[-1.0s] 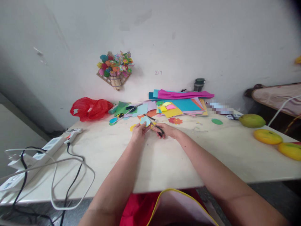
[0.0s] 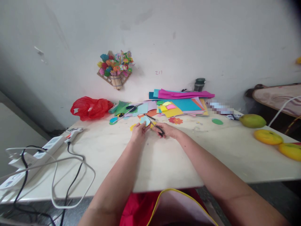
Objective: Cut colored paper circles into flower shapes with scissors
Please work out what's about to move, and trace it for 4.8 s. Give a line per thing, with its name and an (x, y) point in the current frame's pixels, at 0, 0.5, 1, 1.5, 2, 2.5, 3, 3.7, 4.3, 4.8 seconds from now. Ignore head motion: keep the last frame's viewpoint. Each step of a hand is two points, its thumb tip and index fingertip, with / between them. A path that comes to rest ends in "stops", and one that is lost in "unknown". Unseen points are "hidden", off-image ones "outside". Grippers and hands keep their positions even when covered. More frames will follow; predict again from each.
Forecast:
light blue paper cutout: (145, 121) (145, 121) (145, 122) (145, 121) (144, 121) (144, 121) (151, 126) (153, 128) (146, 122) (143, 122)
black-handled scissors: (157, 127) (157, 127) (157, 127) (157, 127) (157, 127) (159, 125) (162, 118) (159, 121) (161, 122) (164, 129)
left hand: (146, 122)/(145, 121) (146, 122)/(145, 121) (146, 122)/(145, 121) (146, 123)/(145, 121) (145, 122)/(145, 121) (145, 122)/(144, 121) (152, 126)/(153, 125) (154, 129)/(154, 127) (146, 123)/(145, 122) (142, 123)/(142, 120)
right hand: (151, 129)/(156, 131) (151, 129)/(156, 131) (151, 130)/(156, 131) (152, 130)/(156, 131) (152, 129)/(155, 132) (156, 128)/(159, 131) (159, 125)/(159, 119) (157, 126)/(156, 120) (156, 125)/(159, 124) (164, 134)/(164, 133)

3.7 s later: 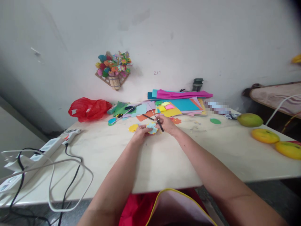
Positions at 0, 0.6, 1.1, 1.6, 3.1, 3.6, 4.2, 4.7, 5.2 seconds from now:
light blue paper cutout: (152, 129) (145, 123) (141, 123) (144, 123) stops
black-handled scissors: (158, 122) (159, 122) (163, 129) (159, 131) stops
left hand: (153, 129)/(153, 128) (144, 124)/(144, 123) (141, 124)/(141, 121) (143, 124)/(144, 122) stops
right hand: (155, 127)/(155, 120) (155, 125)/(157, 124) (162, 134)/(163, 134) (158, 137)/(159, 136) (154, 137)/(156, 135) stops

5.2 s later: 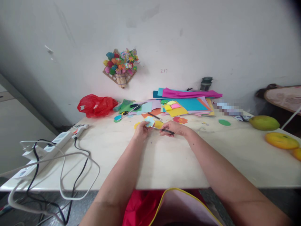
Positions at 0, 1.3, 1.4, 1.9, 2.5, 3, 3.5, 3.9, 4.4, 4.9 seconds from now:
black-handled scissors: (162, 130) (165, 125) (164, 125) (159, 125) stops
right hand: (159, 135)/(161, 134) (164, 130)/(166, 130) (162, 129)/(164, 130) (156, 129)/(158, 129) (156, 128)/(159, 131) (155, 125)/(158, 130) (155, 125)/(158, 130) (155, 126)/(158, 129) (154, 128)/(157, 130) (154, 128)/(158, 130)

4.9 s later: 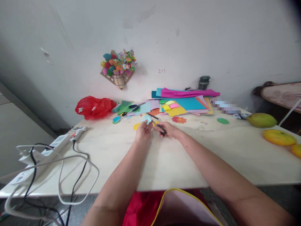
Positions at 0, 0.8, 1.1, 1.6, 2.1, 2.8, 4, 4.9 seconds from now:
light blue paper cutout: (147, 119) (147, 119) (147, 119) (144, 119) (149, 124) (150, 127) (150, 127) (146, 121)
black-handled scissors: (158, 126) (158, 127) (158, 127) (162, 125) (167, 130) (166, 131) (165, 131) (170, 123)
right hand: (153, 129)/(157, 130) (153, 130)/(157, 131) (153, 129)/(157, 131) (160, 128)/(162, 131) (167, 135)/(167, 136) (166, 137)/(165, 137) (164, 137)/(163, 137) (170, 127)/(168, 128)

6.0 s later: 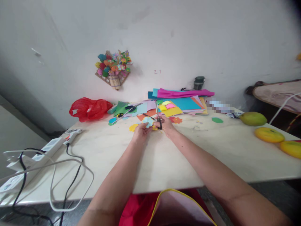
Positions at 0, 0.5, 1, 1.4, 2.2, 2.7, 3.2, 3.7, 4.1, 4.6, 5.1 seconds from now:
black-handled scissors: (159, 118) (159, 117) (165, 115) (164, 119) (161, 126) (159, 126) (159, 126) (159, 126) (159, 126) (159, 127) (167, 119)
right hand: (153, 124)/(156, 118) (154, 123)/(156, 118) (159, 121)/(160, 116) (159, 123)/(162, 122) (159, 130)/(164, 132) (156, 129)/(159, 131) (156, 129)/(159, 131) (156, 130)/(159, 131) (155, 131)/(157, 131) (156, 130)/(159, 132) (166, 126)/(165, 123)

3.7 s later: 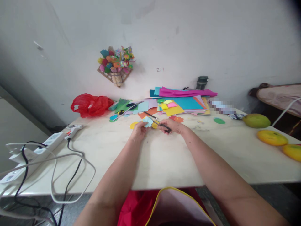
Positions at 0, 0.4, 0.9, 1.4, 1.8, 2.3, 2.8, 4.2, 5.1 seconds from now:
light blue paper cutout: (148, 122) (148, 122) (147, 122) (150, 124) (156, 130) (154, 125) (145, 121) (148, 125) (148, 124)
black-handled scissors: (160, 124) (160, 125) (160, 125) (168, 118) (160, 121) (160, 120) (163, 120) (162, 130) (161, 130)
left hand: (147, 123)/(146, 120) (146, 123)/(146, 120) (147, 123)/(147, 120) (150, 125)/(149, 124) (155, 131)/(154, 130) (152, 126)/(153, 125) (145, 122)/(145, 120) (147, 125)/(146, 124) (146, 124)/(146, 123)
right hand: (157, 128)/(160, 129) (156, 129)/(158, 129) (157, 129)/(160, 130) (167, 125)/(166, 122) (158, 128)/(156, 121) (158, 124)/(156, 119) (160, 124)/(162, 124) (161, 136)/(162, 135) (159, 137)/(161, 135)

